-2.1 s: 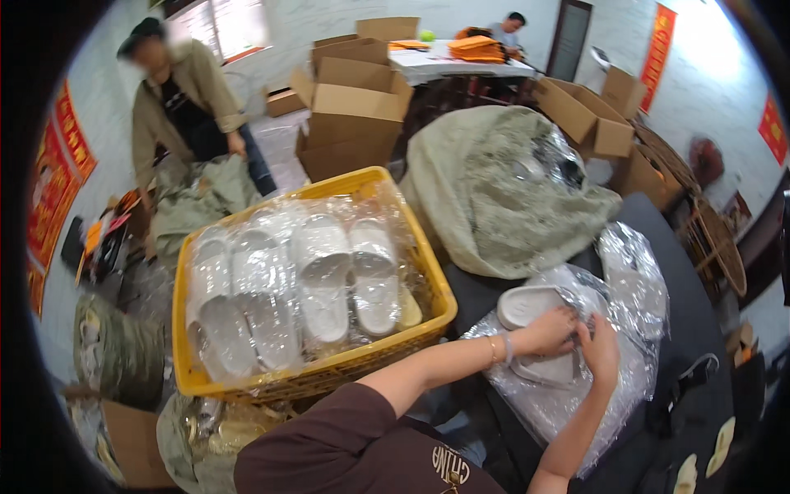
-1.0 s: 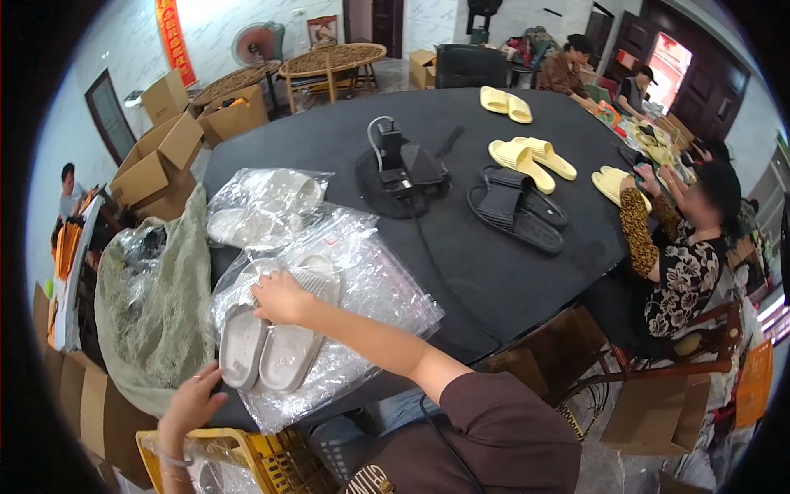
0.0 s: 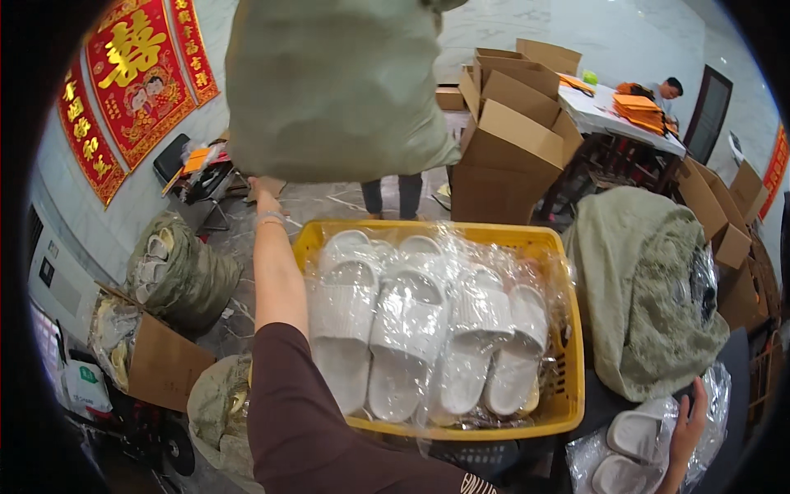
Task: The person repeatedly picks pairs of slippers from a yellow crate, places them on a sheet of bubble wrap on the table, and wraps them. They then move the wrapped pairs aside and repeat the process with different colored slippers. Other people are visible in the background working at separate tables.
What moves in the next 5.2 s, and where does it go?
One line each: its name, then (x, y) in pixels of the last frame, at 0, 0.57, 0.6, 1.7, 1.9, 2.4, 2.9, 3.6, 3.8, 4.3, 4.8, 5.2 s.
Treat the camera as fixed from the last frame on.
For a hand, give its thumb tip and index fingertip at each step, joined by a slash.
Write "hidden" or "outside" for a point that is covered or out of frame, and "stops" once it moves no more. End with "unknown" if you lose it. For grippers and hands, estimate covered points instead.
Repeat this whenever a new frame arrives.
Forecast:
full green woven sack: (339, 86) (435, 31) (446, 30) (721, 157) (737, 171) (765, 278) (766, 304) (755, 276) stops
open green woven sack: (642, 290) (642, 290) (642, 290) (642, 290) (642, 290) (642, 290) (642, 290) (642, 290) (641, 292) (662, 292) (609, 269) (641, 289)
left hand: (252, 170)/(265, 183) (333, 33)/(355, 43) (348, 25)/(367, 37) (719, 179)/(721, 187) (759, 170)/(763, 174) unknown
right hand: (687, 404)/(697, 384) (700, 432)/(713, 417) (701, 432)/(713, 418) unknown

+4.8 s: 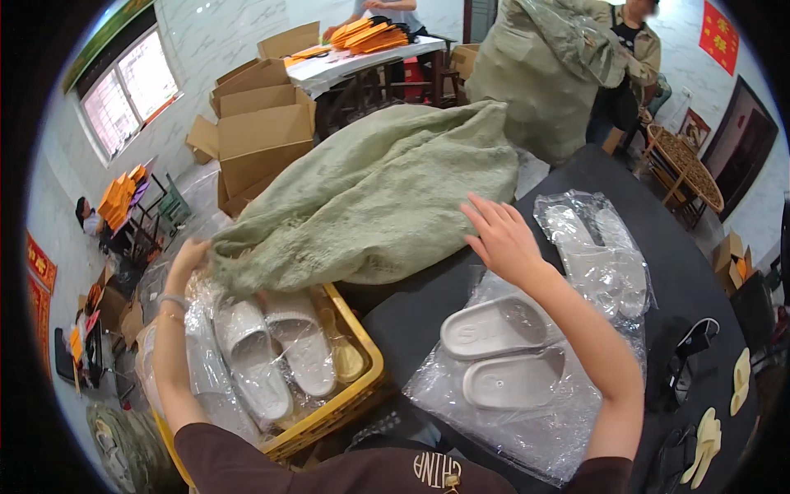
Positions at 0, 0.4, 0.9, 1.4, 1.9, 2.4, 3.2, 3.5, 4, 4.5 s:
pair of light grey slippers: (525, 353) (525, 353) (525, 353) (525, 353) (525, 353) (525, 353) (525, 353) (525, 353) (525, 346) (574, 392)
open green woven sack: (377, 198) (382, 200) (414, 199) (426, 197) (420, 198) (432, 190) (421, 207) stops
clear plastic bag: (537, 350) (537, 350) (537, 350) (537, 350) (537, 350) (537, 350) (537, 350) (537, 350) (544, 339) (600, 351)
left hand: (213, 237)/(211, 235) (336, 267)/(341, 242) (341, 268)/(346, 267) (327, 259)/(337, 240) (272, 258)/(265, 234) (334, 217)/(335, 211) (483, 295)/(496, 277) (543, 279)/(535, 252) (563, 287)/(543, 268) (555, 297)/(557, 303)
right hand: (473, 243)/(470, 208) (421, 233)/(398, 208) (483, 282)/(486, 267) (484, 327)/(483, 299) (569, 429)/(574, 409) (574, 406)/(574, 394) (571, 409)/(561, 417) (557, 413)/(546, 417) (558, 406)/(543, 398) (615, 411)/(639, 371)

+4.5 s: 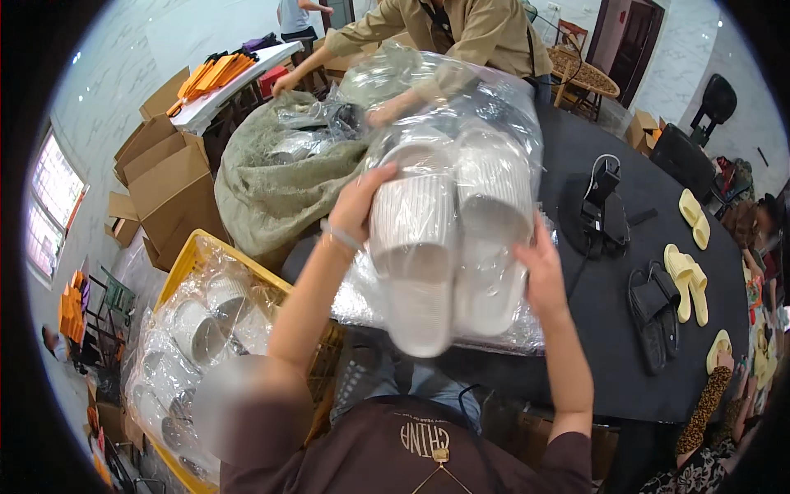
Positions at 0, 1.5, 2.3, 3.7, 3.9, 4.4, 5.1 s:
pair of light grey slippers: (451, 235) (493, 232) (651, 248) (508, 284) (487, 264) (568, 256) (445, 271)
clear plastic bag: (454, 191) (424, 220) (450, 268) stops
left hand: (391, 168)/(402, 176) (332, 282)/(322, 256) (346, 304)/(338, 285) (391, 291)/(374, 259) (395, 292)/(374, 258) (396, 293)/(376, 259) (387, 294)/(379, 267)
right hand: (514, 242)/(525, 206) (514, 237)/(514, 227) (668, 238)/(669, 227) (520, 271)/(535, 258) (493, 260)/(506, 250) (564, 247)/(578, 237) (449, 262)/(458, 253)

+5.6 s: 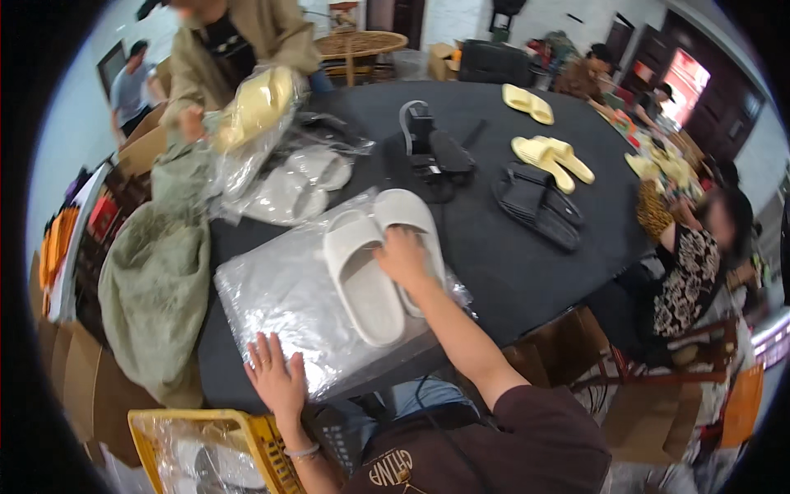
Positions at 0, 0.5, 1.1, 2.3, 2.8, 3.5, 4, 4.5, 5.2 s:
pair of light grey slippers: (384, 262) (397, 254) (399, 242) (541, 203) (531, 224) stops
right hand: (376, 251)/(388, 237) (377, 250)/(388, 233) (401, 230)/(409, 214) (558, 198)/(566, 198) (441, 250)/(444, 226) (405, 255)/(405, 220) (390, 292)/(378, 266) (357, 295)/(350, 286) (360, 283)/(356, 283)

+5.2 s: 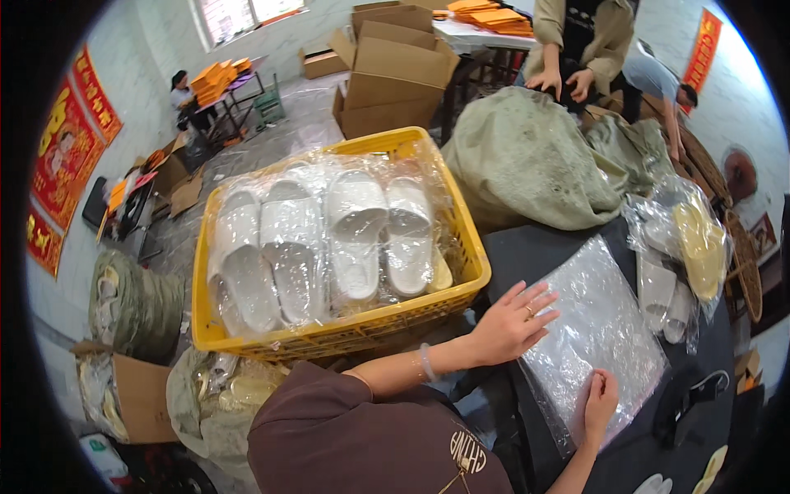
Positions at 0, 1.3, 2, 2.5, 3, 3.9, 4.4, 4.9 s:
pair of light grey slippers: (265, 259) (278, 256) (274, 170) (659, 159) (606, 330) (599, 351) stops
clear plastic bag: (265, 252) (277, 250) (276, 176) (658, 165) (607, 336) (599, 352) stops
left hand: (537, 332)/(554, 309) (279, 184)/(272, 186) (270, 97)/(267, 89) (703, 60)/(673, 48) (603, 250)/(592, 262) (546, 318)/(554, 298) stops
right hand: (600, 378)/(598, 374) (600, 377)/(598, 373) (599, 375)/(600, 373) (601, 380)/(602, 375) (658, 394)/(656, 373) (610, 403)/(623, 389) stops

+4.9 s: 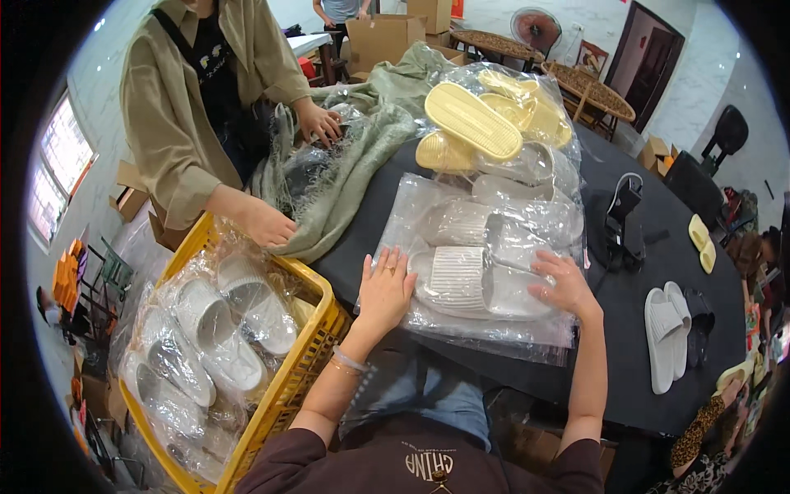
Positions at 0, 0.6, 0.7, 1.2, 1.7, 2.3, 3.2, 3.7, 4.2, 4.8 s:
pair of light grey slippers: (484, 259) (514, 267) (562, 275) (630, 267) (425, 276) (499, 293) (494, 260) (508, 266) (495, 285) (559, 278)
left hand: (411, 275)/(404, 253) (417, 279)/(404, 256) (416, 280)/(401, 256) (412, 272)/(399, 242) (400, 279)/(400, 261) (413, 276)/(408, 248) (409, 236)/(392, 234) (420, 244)/(412, 219) (424, 249)/(419, 225) (419, 245)/(414, 221)
right hand: (534, 289)/(535, 266) (524, 268)/(518, 256) (571, 272)/(567, 259) (664, 259)/(664, 248) (426, 259)/(432, 256) (504, 286)/(508, 273) (500, 248)/(504, 242) (521, 254)/(514, 237) (500, 275)/(506, 270) (577, 273)/(583, 257)

